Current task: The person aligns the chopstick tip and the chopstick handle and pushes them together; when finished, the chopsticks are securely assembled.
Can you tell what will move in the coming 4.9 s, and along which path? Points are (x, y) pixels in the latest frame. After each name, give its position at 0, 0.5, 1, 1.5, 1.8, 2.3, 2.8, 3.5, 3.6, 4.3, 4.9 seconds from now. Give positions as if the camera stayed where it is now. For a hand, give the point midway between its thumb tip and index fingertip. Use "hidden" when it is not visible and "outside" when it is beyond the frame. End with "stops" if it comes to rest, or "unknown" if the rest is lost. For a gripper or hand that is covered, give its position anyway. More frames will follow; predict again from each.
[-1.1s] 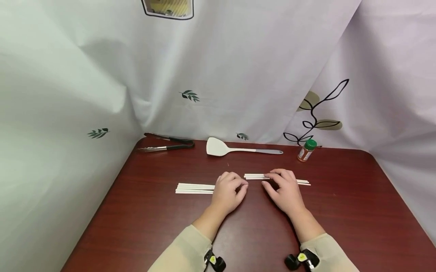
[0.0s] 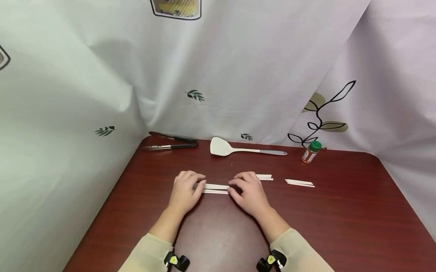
white chopstick handle: (196, 184) (196, 184) (194, 184) (194, 184) (194, 184) (194, 184) (203, 185) (218, 183) (221, 183) (245, 185) (265, 189)
white chopstick tip: (219, 186) (219, 186) (215, 187) (216, 187) (216, 185) (217, 185) (227, 186) (242, 186) (245, 185) (270, 189) (290, 191)
left hand: (201, 181) (188, 185) (188, 186) (188, 186) (188, 185) (189, 186) (198, 187) (213, 186) (216, 185) (240, 188) (264, 192)
right hand: (226, 188) (214, 186) (215, 190) (215, 190) (215, 187) (215, 187) (224, 189) (240, 188) (243, 188) (268, 192) (293, 194)

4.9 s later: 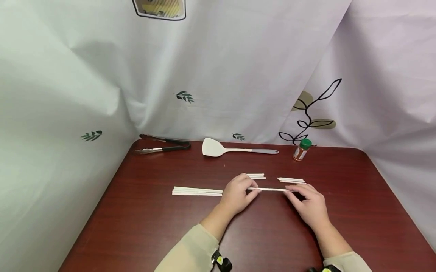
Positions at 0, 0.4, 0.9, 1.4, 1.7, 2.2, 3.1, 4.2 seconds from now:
white chopstick handle: (258, 189) (261, 188) (262, 190) (261, 190) (261, 190) (261, 188) (257, 179) (255, 178)
white chopstick tip: (282, 190) (285, 190) (283, 191) (284, 191) (284, 191) (290, 186) (290, 181) (290, 181)
left hand: (256, 191) (260, 191) (261, 192) (261, 192) (260, 192) (258, 189) (254, 179) (253, 178)
right hand: (284, 192) (284, 192) (281, 194) (281, 194) (281, 194) (288, 188) (290, 183) (291, 182)

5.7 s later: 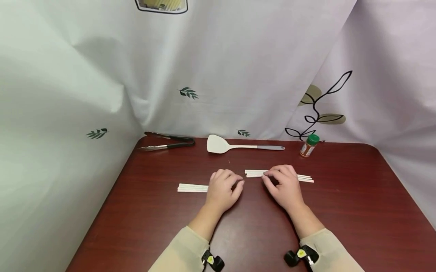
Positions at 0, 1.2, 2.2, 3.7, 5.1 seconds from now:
left hand: (240, 182) (190, 181) (191, 188) stops
right hand: (262, 177) (217, 186) (213, 191) (216, 186) (219, 189)

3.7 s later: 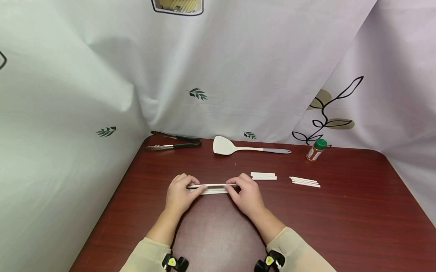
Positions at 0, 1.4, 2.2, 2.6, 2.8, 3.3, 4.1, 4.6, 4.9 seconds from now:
white chopstick handle: (200, 185) (204, 186) (210, 185) (216, 185) (222, 185) (235, 186) (260, 184) (273, 185) (274, 186)
white chopstick tip: (224, 184) (228, 187) (235, 189) (240, 189) (247, 189) (260, 189) (284, 188) (297, 187) (297, 189)
left hand: (198, 189) (200, 189) (205, 187) (211, 187) (217, 188) (229, 188) (255, 186) (268, 187) (271, 188)
right hand: (223, 187) (226, 190) (231, 192) (237, 192) (244, 192) (258, 192) (284, 189) (298, 190) (296, 191)

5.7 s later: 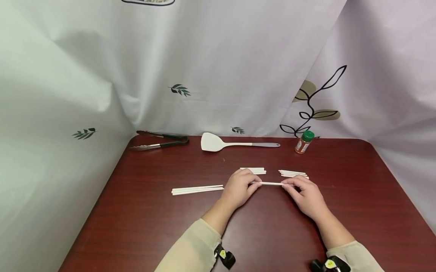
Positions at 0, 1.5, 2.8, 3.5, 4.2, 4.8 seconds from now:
white chopstick tip: (283, 184) (278, 189) (286, 181) (293, 179) stops
left hand: (260, 185) (260, 186) (258, 185) (259, 177) stops
right hand: (282, 187) (271, 190) (281, 181) (288, 180) stops

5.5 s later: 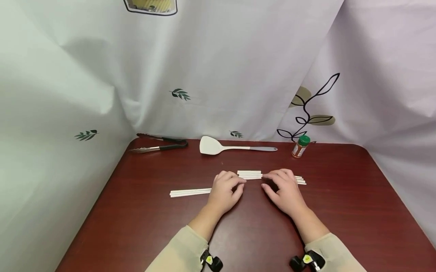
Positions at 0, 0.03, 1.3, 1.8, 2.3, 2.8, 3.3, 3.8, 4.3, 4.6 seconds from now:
white chopstick: (195, 190) (195, 190) (195, 190) (196, 190) (196, 190) (196, 191) (200, 191) (220, 188) (238, 188) (247, 190)
left hand: (242, 185) (241, 185) (178, 191) (181, 194) (181, 195) (182, 196) (187, 196) (210, 192) (227, 192) (237, 193)
right hand: (261, 183) (260, 183) (210, 191) (202, 193) (204, 193) (201, 193) (205, 193) (225, 190) (243, 191) (253, 193)

